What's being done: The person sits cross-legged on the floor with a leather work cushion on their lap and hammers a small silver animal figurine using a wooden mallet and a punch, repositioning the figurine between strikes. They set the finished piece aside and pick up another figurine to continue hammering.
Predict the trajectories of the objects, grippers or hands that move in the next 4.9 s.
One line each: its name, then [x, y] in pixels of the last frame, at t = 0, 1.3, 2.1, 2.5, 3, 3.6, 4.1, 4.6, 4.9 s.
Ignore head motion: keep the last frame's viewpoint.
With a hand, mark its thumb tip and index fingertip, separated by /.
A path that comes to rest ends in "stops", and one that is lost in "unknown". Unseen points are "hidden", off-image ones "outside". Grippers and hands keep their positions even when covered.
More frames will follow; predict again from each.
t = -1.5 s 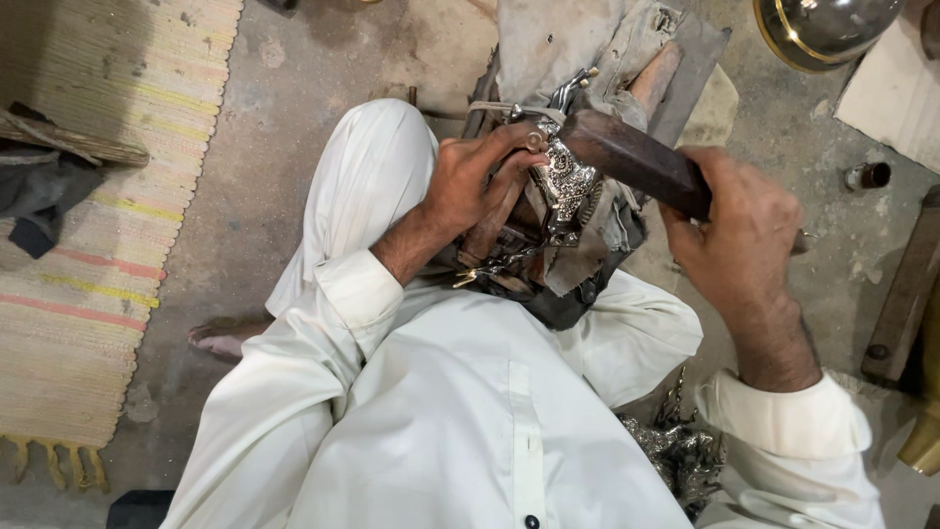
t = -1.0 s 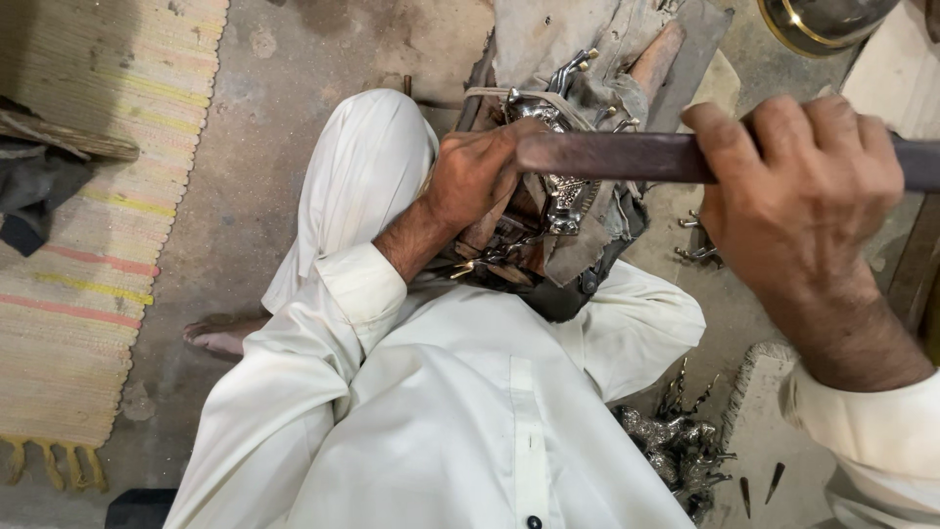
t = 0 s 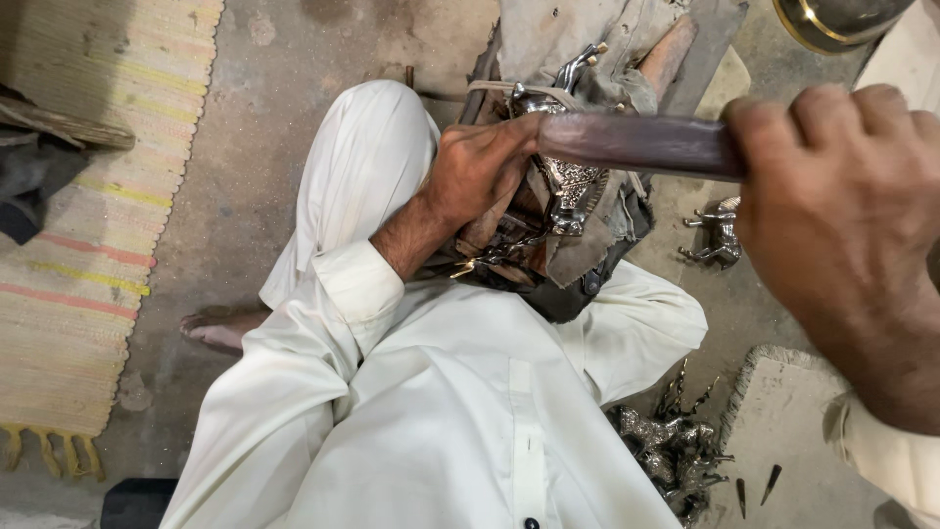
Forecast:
dark wooden mallet stick: [705, 150] [695, 103] [698, 108] [719, 97] [684, 86] [684, 99] [693, 96] [694, 88] [782, 20]
left hand: [530, 143]/[545, 105] [529, 135]/[529, 94] [524, 142]/[529, 102] [523, 118]/[520, 86] [518, 130]/[524, 89] [522, 132]/[533, 102] [518, 131]/[530, 107] [513, 127]/[525, 81] [516, 128]/[524, 85]
right hand: [762, 146]/[753, 129] [763, 120]/[762, 79] [759, 118]/[763, 82] [773, 111]/[774, 75] [749, 101]/[754, 54] [755, 98]/[759, 70] [758, 107]/[763, 73] [746, 89]/[765, 57] [776, 77]/[822, 17]

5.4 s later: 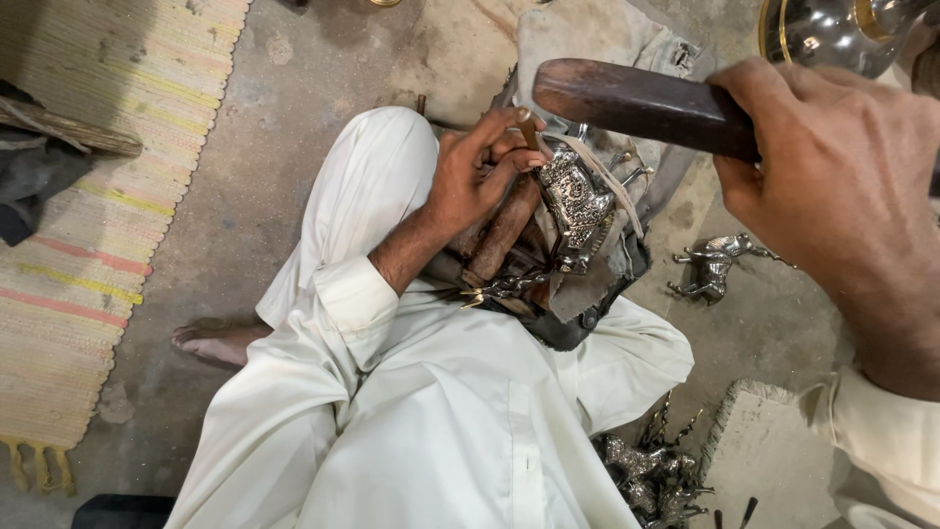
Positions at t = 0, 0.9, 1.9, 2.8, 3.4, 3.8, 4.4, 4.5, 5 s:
dark wooden mallet stick: [702, 118] [680, 97] [692, 90] [663, 57] [744, 86] [628, 364] hidden hidden hidden
small brown-handled punch: [530, 138] [537, 140] [527, 125] [532, 121] [482, 97] [478, 129] [453, 97] [425, 78] [431, 82]
grey cord strap: [585, 153] [585, 153] [585, 153] [585, 153] [585, 153] [585, 153] [553, 145] [532, 128] [577, 110]
left hand: [532, 152]/[537, 112] [531, 159]/[537, 121] [536, 142]/[534, 107] [544, 145]/[541, 109] [499, 111]/[493, 87] [489, 140]/[495, 106] [473, 75]/[483, 57] [458, 43]/[456, 56] [463, 77]/[466, 73]
right hand: [735, 132]/[735, 82] [741, 94]/[743, 58] [747, 105]/[736, 52] [721, 58]/[703, 12] [740, 131]/[767, 89] [611, 343]/[627, 328] [605, 211]/[620, 188] [601, 200]/[615, 181] [694, 153]/[689, 149]

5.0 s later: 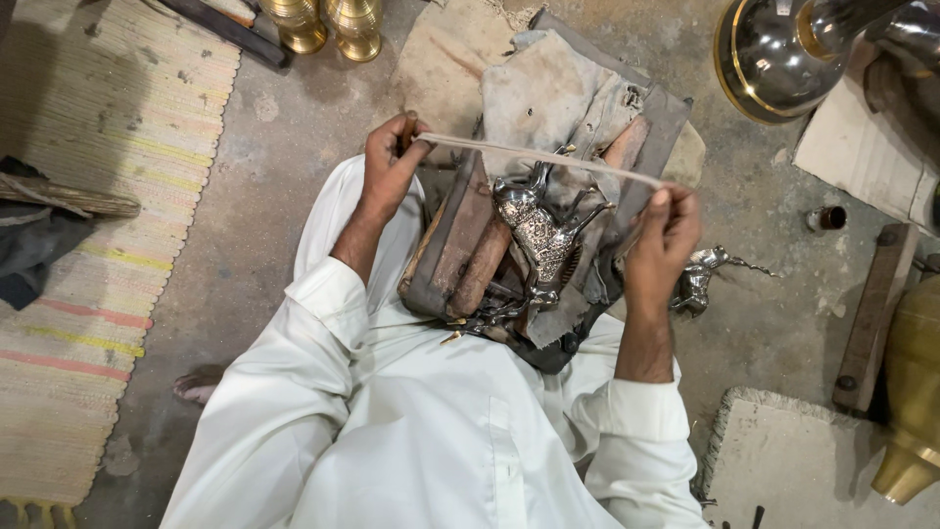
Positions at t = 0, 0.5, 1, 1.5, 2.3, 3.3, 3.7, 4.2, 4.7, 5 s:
dark wooden mallet stick: hidden hidden hidden hidden hidden [667, 250] [662, 209] [680, 192] [681, 190] [677, 198]
small brown-handled punch: [410, 129] [477, 188] [475, 176] [479, 186] [470, 153] [530, 191] [525, 193] [534, 187] stops
grey cord strap: [540, 156] [565, 159] stops
left hand: [439, 122]/[442, 119] [508, 208]/[504, 180] [507, 192]/[505, 175] [510, 210]/[493, 189] [479, 180]/[477, 152] [525, 208]/[535, 172] [524, 208]/[524, 180] [520, 206]/[528, 172] [519, 211]/[533, 172] [526, 209]/[536, 177]
right hand: [659, 178]/[655, 174] [593, 215]/[599, 200] [611, 198]/[601, 201] [609, 207]/[600, 209] [580, 282]/[564, 274] [628, 275]/[649, 245] [676, 217]/[675, 200] [669, 202]/[686, 192] [679, 205]/[697, 195] [681, 207]/[688, 193]

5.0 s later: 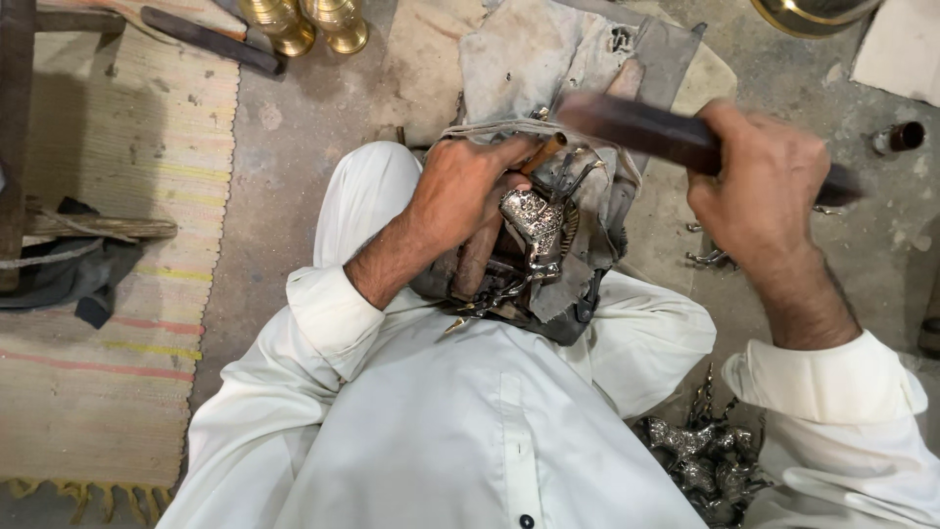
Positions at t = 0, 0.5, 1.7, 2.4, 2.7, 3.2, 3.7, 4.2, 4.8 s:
dark wooden mallet stick: [693, 144] [690, 172] hidden hidden hidden hidden hidden hidden hidden
small brown-handled punch: [539, 159] [453, 117] [430, 151] [501, 237] [489, 264] [468, 312] [484, 212] [498, 123] [464, 260]
engraved silver horned animal figurine: [536, 222] [536, 222] [530, 203] [559, 208] [516, 227] [523, 251] [504, 269] [514, 258] [513, 280]
grey cord strap: [529, 126] [529, 126] [529, 126] [529, 126] [529, 126] [529, 126] [529, 126] [566, 113] [555, 257]
left hand: [529, 180]/[535, 145] [473, 147]/[465, 117] [448, 180]/[439, 156] [525, 289]/[517, 224] [503, 314]/[505, 252] [495, 344]/[496, 289] [470, 351]/[474, 308] [524, 142]/[508, 79] [476, 268]/[486, 243]
right hand: [699, 153]/[705, 137] [655, 216]/[669, 200] [514, 292]/[496, 280] [621, 233]/[602, 220] [520, 284]/[510, 272] [515, 315]/[520, 309] [479, 348]/[485, 342] [498, 325]/[506, 324] [497, 353]/[577, 240]

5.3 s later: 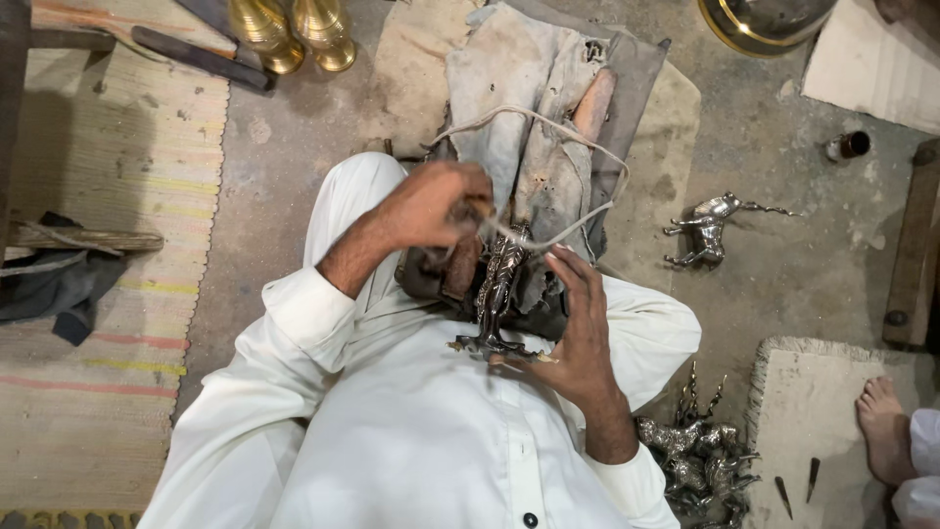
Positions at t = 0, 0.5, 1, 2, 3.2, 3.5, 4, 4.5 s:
small brown-handled punch: [479, 210] [514, 154] [481, 309] [442, 352] [411, 204] hidden hidden hidden
grey cord strap: [555, 241] [564, 174] [522, 307] [501, 345] [436, 280] stops
left hand: [474, 220]/[489, 200] [504, 161]/[514, 161] [476, 322]/[490, 306] [465, 363]/[462, 337] [412, 198]/[424, 179] [439, 152]/[447, 146] [436, 138]/[449, 124] [437, 155]/[441, 153]
right hand: [488, 362]/[549, 254] [491, 362]/[585, 252] [493, 355]/[538, 304] [557, 349]/[546, 349] [508, 347]/[533, 308] [508, 348]/[527, 304] [498, 348]/[524, 307] [502, 352]/[524, 312]

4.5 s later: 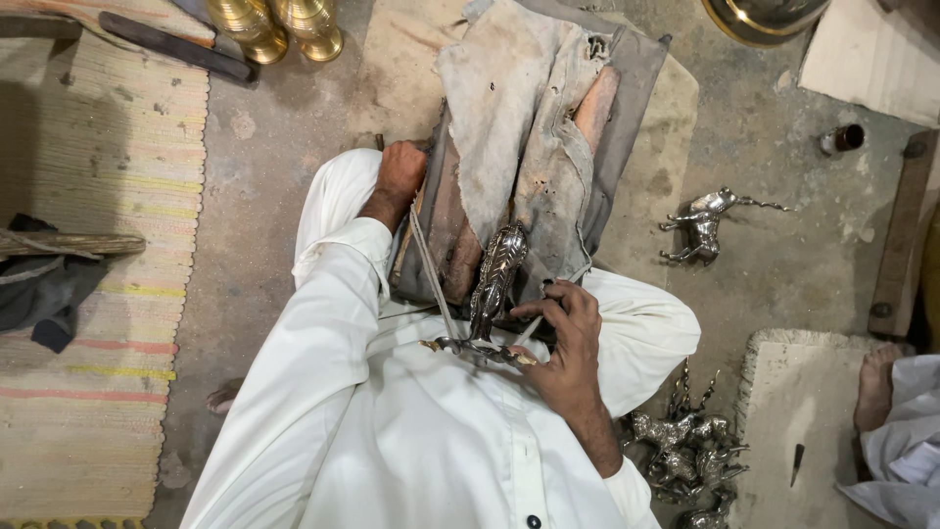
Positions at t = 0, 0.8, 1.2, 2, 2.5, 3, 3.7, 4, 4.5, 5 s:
dark wooden mallet stick: hidden hidden hidden hidden [580, 324] [620, 271] [661, 187] [661, 179] [681, 171] [744, 128]
small brown-handled punch: hidden [435, 245] [491, 245] [458, 199] [465, 185] [510, 181] [539, 193] stops
engraved silver horned animal figurine: [498, 273] [496, 273] [500, 279] [475, 305] stops
grey cord strap: [435, 285] [524, 304] stops
left hand: [429, 148]/[433, 146] [465, 259]/[469, 230] [515, 275]/[515, 224] [476, 217]/[472, 203] [483, 207]/[479, 181] [519, 210]/[502, 181] [538, 220]/[531, 184] stops
right hand: [498, 352]/[520, 311] [505, 269]/[540, 216] [513, 258]/[511, 235] [612, 223]/[610, 209] [570, 249]/[564, 246] [599, 269]/[595, 247] [654, 200]/[663, 174] [663, 191]/[669, 167] [675, 194]/[678, 171] [679, 173]/[698, 160]

